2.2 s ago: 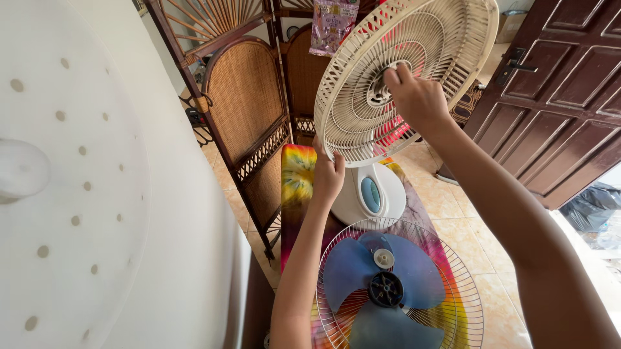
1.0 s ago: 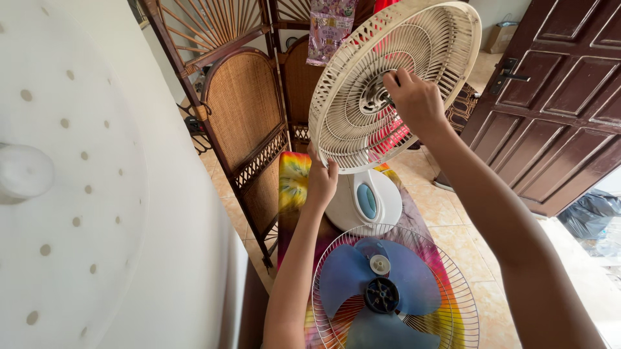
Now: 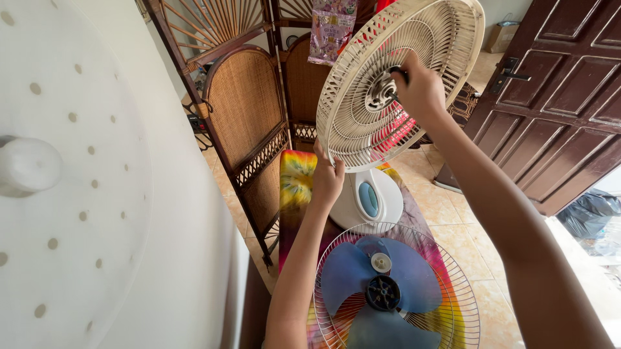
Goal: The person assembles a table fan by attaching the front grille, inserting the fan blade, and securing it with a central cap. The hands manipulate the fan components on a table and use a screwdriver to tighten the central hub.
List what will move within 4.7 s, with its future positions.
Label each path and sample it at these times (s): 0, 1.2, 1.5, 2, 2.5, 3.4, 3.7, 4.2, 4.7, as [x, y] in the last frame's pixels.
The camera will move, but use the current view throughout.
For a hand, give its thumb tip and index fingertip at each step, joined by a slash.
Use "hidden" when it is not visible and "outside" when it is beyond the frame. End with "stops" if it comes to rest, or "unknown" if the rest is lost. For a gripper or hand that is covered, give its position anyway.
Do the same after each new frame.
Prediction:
black-handled screwdriver: [401, 73] [420, 93] [428, 92] [414, 92] [423, 103] [415, 93] [404, 86] stops
left hand: [334, 158]/[316, 135] [391, 131]/[391, 112] [404, 115]/[407, 98] [397, 112]/[401, 97] [357, 108]/[372, 80] [360, 41]/[362, 24] [360, 44]/[361, 31] stops
right hand: [398, 74]/[405, 68] [422, 95]/[434, 97] [434, 96]/[442, 97] [415, 102]/[423, 99] [421, 109]/[432, 106] [410, 96]/[420, 92] [401, 91]/[409, 86] [405, 83]/[408, 87] [407, 87]/[410, 88]

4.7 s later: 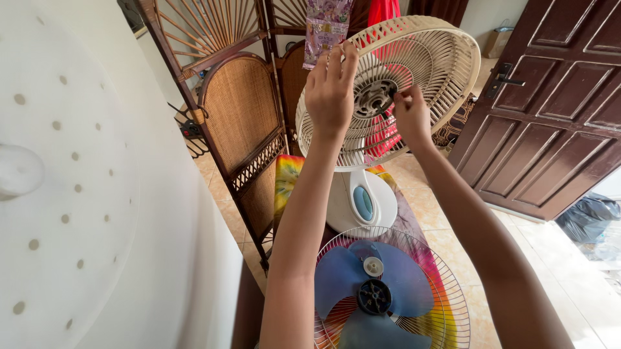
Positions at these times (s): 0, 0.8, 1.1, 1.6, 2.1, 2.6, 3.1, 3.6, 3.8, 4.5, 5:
black-handled screwdriver: [394, 93] [406, 116] [399, 123] [394, 121] [392, 118] [388, 109] [392, 112] [388, 113] [392, 118] [380, 135] [374, 128]
left hand: [346, 57]/[348, 43] [339, 63]/[334, 34] [355, 121]/[349, 106] [345, 167]/[356, 142] [349, 170]/[360, 148] [354, 175]/[361, 151] stops
right hand: [395, 94]/[399, 95] [412, 120]/[414, 123] [404, 124]/[407, 128] [400, 124]/[403, 127] [396, 121]/[403, 122] [392, 109]/[398, 109] [392, 115]/[399, 111] [386, 116]/[394, 114] [396, 111]/[394, 119] [384, 138]/[387, 142] [374, 134]/[376, 127]

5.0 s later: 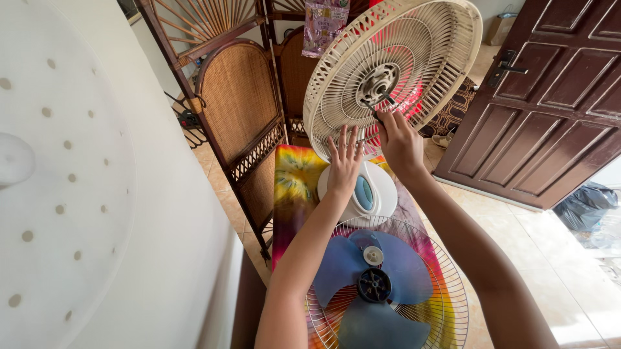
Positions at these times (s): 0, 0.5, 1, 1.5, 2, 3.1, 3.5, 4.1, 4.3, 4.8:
black-handled screwdriver: [377, 116] [374, 113] [383, 121] [393, 214] [415, 257] [417, 284] [408, 293] [419, 311] stops
blue three-wing fan blade: [374, 285] [374, 285] [374, 285] [374, 285] [374, 285] [376, 237] [375, 231] [390, 227] [395, 217] [407, 158]
left hand: [358, 163]/[362, 140] [356, 163]/[362, 139] [356, 161]/[363, 139] [376, 195]/[383, 196] [400, 255]/[382, 230] [367, 244]/[372, 220] [368, 231]/[376, 217] [379, 225]/[390, 220] [386, 213]/[393, 208] [345, 157]/[348, 142]
right hand: [377, 122]/[379, 115] [376, 110]/[379, 109] [380, 123]/[387, 118] [403, 219]/[398, 218] [419, 262]/[418, 257] [414, 288]/[414, 280] [408, 298]/[411, 286] [408, 243]/[414, 207] [405, 231]/[406, 201] [416, 159]/[425, 142]

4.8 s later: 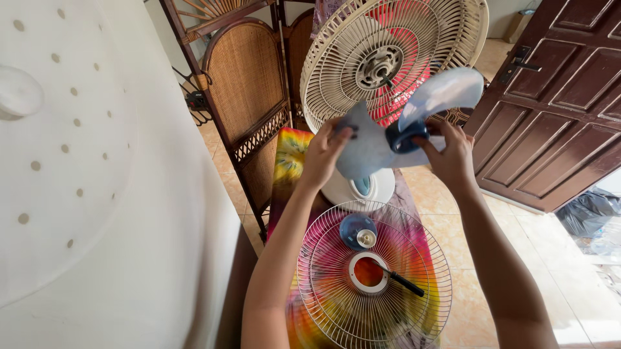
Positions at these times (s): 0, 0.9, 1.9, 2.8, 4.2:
blue three-wing fan blade: [406, 136] [397, 90] [398, 85] stops
white table fan with cream rear grille: [379, 67] [379, 67] [392, 61] stops
left hand: [345, 131]/[349, 118] [343, 101]/[327, 76] [329, 75]/[313, 48] [352, 84]/[318, 49] [342, 115]/[327, 89]
right hand: [416, 140]/[426, 124] [405, 95]/[416, 80] [399, 95]/[402, 92] [425, 97]/[427, 99] [434, 92]/[434, 88]

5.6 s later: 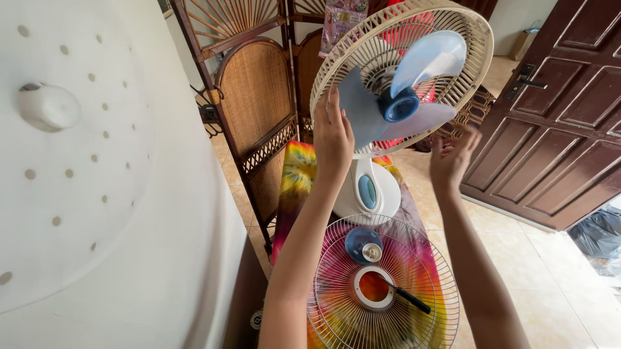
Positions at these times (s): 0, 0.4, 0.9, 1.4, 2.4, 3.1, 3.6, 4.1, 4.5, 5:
left hand: [342, 110]/[335, 85] [332, 116]/[324, 86] [360, 89]/[346, 64] [324, 115]/[298, 96] [317, 114]/[308, 94] [318, 117]/[307, 96] stops
right hand: [431, 134]/[450, 125] [419, 133]/[421, 130] [373, 147]/[373, 147] [421, 130]/[428, 121] [386, 120]/[400, 81] [389, 126]/[399, 93] [380, 124]/[407, 88] [386, 133]/[379, 117] [380, 119]/[412, 89] [396, 118]/[390, 97]

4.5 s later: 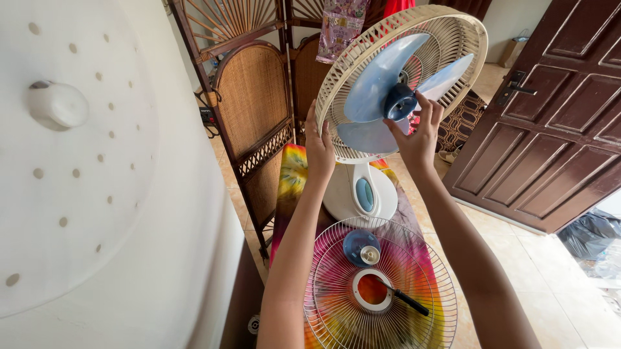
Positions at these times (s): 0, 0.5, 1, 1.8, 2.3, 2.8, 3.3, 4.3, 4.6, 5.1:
left hand: [326, 122]/[314, 101] [326, 123]/[314, 101] [326, 125]/[314, 103] [327, 126]/[315, 104] [327, 126]/[317, 103] [327, 127]/[317, 103] [327, 128]/[317, 101] [330, 124]/[315, 94] [332, 132]/[306, 110] [349, 207]/[328, 183]
right hand: [385, 122]/[418, 93] [402, 121]/[396, 100] [387, 118]/[414, 93] [396, 119]/[420, 101] [399, 119]/[402, 89] [401, 136]/[405, 124] [383, 117]/[416, 86] [385, 113]/[417, 90] [412, 161]/[424, 146] [455, 242]/[426, 238]

